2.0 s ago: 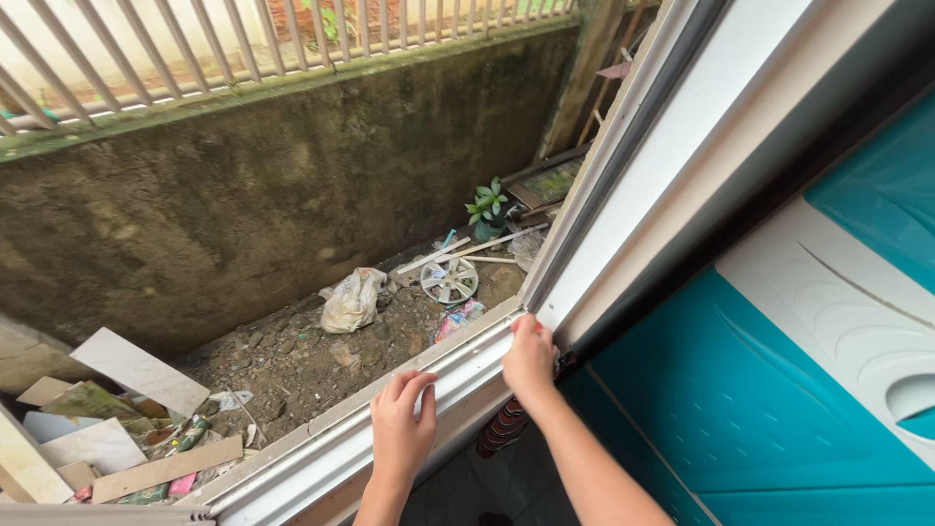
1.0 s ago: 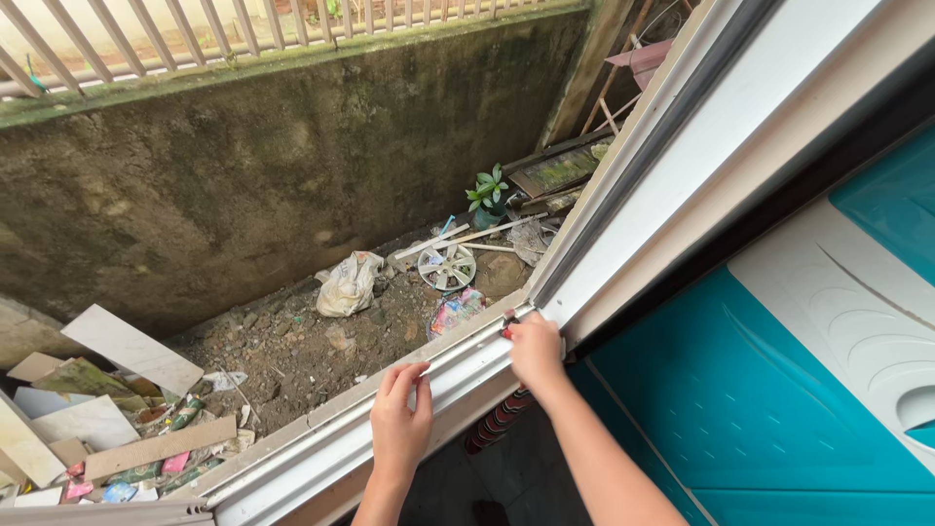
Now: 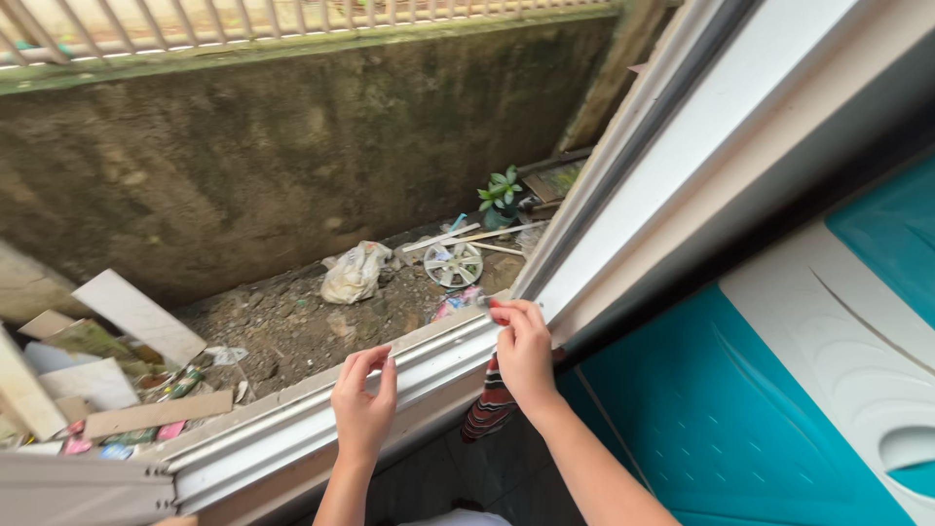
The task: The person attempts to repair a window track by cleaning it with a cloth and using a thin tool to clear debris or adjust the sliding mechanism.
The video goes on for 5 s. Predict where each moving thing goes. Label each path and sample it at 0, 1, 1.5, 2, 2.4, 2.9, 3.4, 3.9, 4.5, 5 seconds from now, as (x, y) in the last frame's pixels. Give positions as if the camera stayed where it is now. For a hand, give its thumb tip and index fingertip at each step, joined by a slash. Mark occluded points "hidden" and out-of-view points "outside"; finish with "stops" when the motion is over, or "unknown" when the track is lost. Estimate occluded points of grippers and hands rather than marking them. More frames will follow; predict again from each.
red, black and white striped cloth: (492, 399) (495, 428) (396, 488) outside (441, 446) (495, 386) (490, 406) (525, 319) (505, 395) (524, 410)
left hand: (390, 360)/(386, 348) (297, 435)/(290, 411) outside/(193, 511) outside/(193, 516) (251, 496)/(234, 489) (346, 421)/(345, 391) (429, 403)/(426, 375) (482, 350)/(481, 332) (515, 338)/(505, 333) (523, 341)/(517, 332)
right hand: (506, 327)/(496, 316) (473, 358)/(452, 341) (326, 464)/(322, 418) (262, 491)/(257, 464) (438, 388)/(419, 365) (409, 376)/(389, 371) (532, 323)/(524, 313) (528, 319)/(530, 311) (553, 379)/(544, 370) (579, 395)/(569, 388)

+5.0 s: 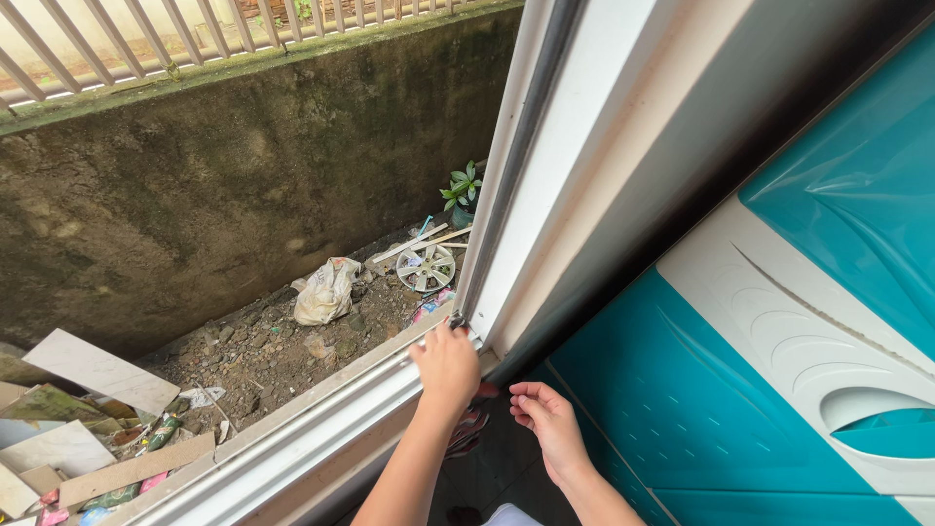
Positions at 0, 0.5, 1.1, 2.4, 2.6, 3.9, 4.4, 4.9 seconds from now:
red, black and white striped cloth: (470, 419) (465, 412) (464, 415) (454, 396) (454, 400) (431, 450) (428, 418) (389, 473)
left hand: (463, 350)/(456, 341) (463, 337)/(464, 326) (469, 349)/(463, 337) (428, 349)/(439, 336) (445, 344)/(458, 329) (384, 415)/(385, 398) (288, 440)/(292, 426) (246, 448)/(256, 456)
right hand: (521, 397)/(511, 391) (528, 397)/(519, 390) (523, 406)/(514, 400) (508, 394)/(499, 388) (508, 393)/(499, 387) (436, 372)/(433, 356) (386, 369)/(387, 365) (369, 393)/(365, 391)

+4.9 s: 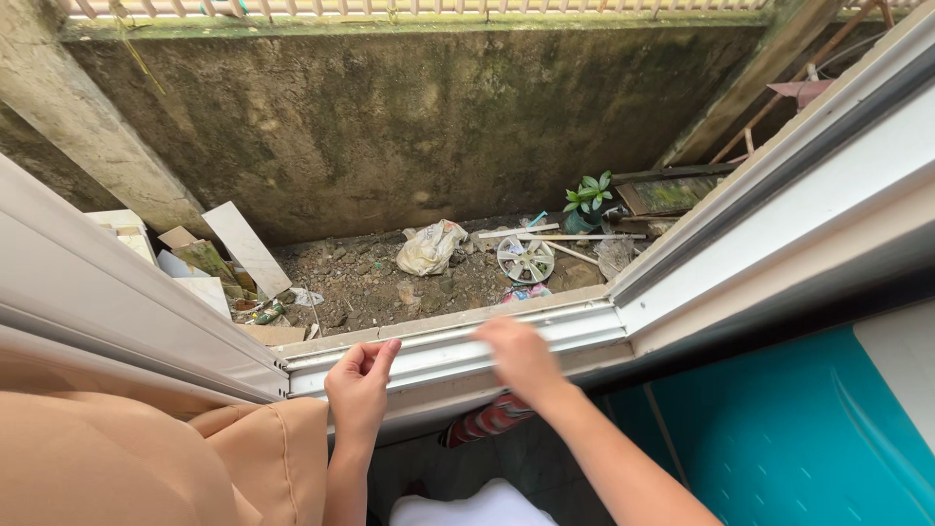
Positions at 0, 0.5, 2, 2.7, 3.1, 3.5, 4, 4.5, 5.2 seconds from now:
red, black and white striped cloth: (494, 415) (473, 388) (399, 381) (404, 387) (386, 397) (379, 405) (371, 400) (372, 388) (383, 390)
left hand: (384, 345)/(386, 356) (435, 332)/(435, 314) (319, 386)/(296, 370) (313, 397)/(296, 378) (314, 391)/(293, 372) (310, 391)/(287, 370) (318, 398)/(299, 378) (363, 385)/(339, 359) (346, 361)/(333, 353)
right hand: (495, 338)/(490, 336) (457, 324)/(446, 314) (318, 344)/(305, 345) (334, 346)/(331, 345) (330, 358)/(324, 356) (326, 369)/(325, 359) (303, 351)/(297, 349) (314, 343)/(296, 343) (306, 347)/(299, 346)

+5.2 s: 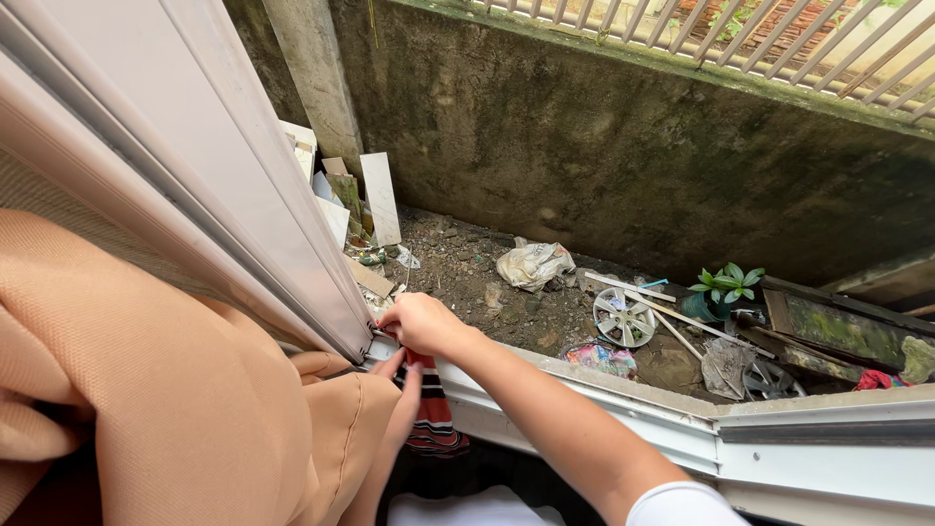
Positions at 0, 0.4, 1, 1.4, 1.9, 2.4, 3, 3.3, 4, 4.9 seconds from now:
red, black and white striped cloth: (431, 405) (442, 404) (449, 408) (458, 409) (455, 410) (508, 427) (468, 401) (435, 392) (465, 407) (439, 396)
left hand: (413, 363)/(405, 349) (410, 364)/(405, 332) (394, 374)/(396, 355) (399, 386)/(399, 372) (432, 356)/(428, 353) (430, 352)/(437, 336) (400, 339)/(408, 305) (401, 341)/(402, 306) (416, 352)/(429, 319) (428, 332)/(412, 339)
right hand: (386, 332)/(380, 327) (429, 346)/(422, 343) (415, 345)/(417, 341) (453, 359)/(435, 354) (450, 356)/(439, 354) (523, 375)/(510, 375) (448, 344)/(436, 336) (405, 328)/(401, 318) (483, 363)/(477, 360) (507, 316)/(494, 308)

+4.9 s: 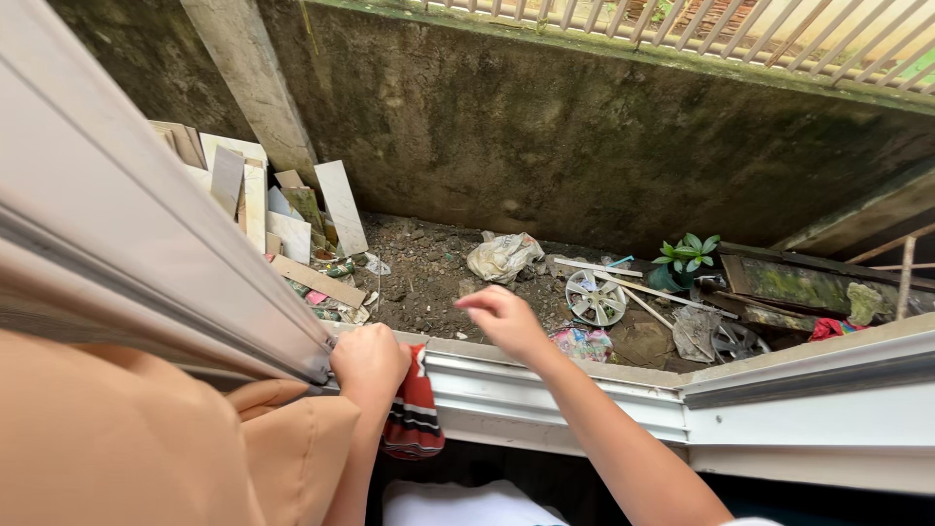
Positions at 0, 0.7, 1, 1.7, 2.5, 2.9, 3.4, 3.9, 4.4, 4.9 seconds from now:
red, black and white striped cloth: (413, 405) (416, 414) (384, 427) (423, 432) (514, 445) (502, 464) (601, 417) (550, 412) (534, 405) (465, 429)
left hand: (394, 342)/(379, 350) (395, 347)/(383, 357) (431, 358)/(420, 367) (483, 362)/(469, 370) (587, 384)/(583, 383) (643, 397)/(638, 395) (589, 332)/(607, 335) (537, 325)/(554, 320) (544, 324)/(561, 316) (480, 343)/(488, 333)
right hand: (472, 315)/(459, 308) (548, 341)/(536, 335) (548, 349)/(535, 342) (612, 341)/(601, 328) (679, 370)/(668, 355) (684, 384)/(673, 369) (686, 358)/(680, 337) (579, 324)/(592, 288) (581, 323)/(590, 287) (614, 362)/(610, 337)

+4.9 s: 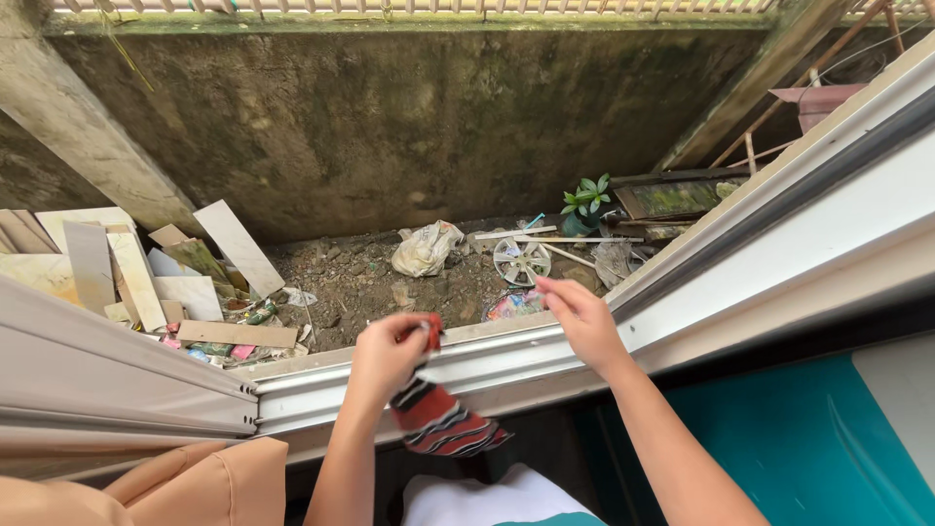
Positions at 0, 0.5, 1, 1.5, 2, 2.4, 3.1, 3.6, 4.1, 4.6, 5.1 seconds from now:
red, black and white striped cloth: (437, 409) (387, 421) (352, 434) (344, 434) (351, 425) (353, 429) (354, 434) (404, 424) (419, 418) (418, 415) (433, 415)
left hand: (426, 325)/(432, 314) (382, 361)/(388, 354) (340, 378)/(337, 373) (339, 370)/(349, 367) (341, 363)/(345, 353) (333, 369)/(335, 365) (360, 367)/(358, 369) (412, 358)/(413, 357) (403, 375)/(415, 367) (398, 365)/(398, 366) (435, 359)/(432, 359)
right hand: (551, 301)/(541, 281) (577, 358)/(565, 343) (563, 358)/(550, 344) (413, 382)/(406, 349) (357, 363)/(356, 355) (363, 346)/(368, 334) (472, 311)/(472, 307) (519, 299)/(518, 296) (507, 330)/(506, 326) (511, 323)/(510, 320) (522, 324)/(521, 320)

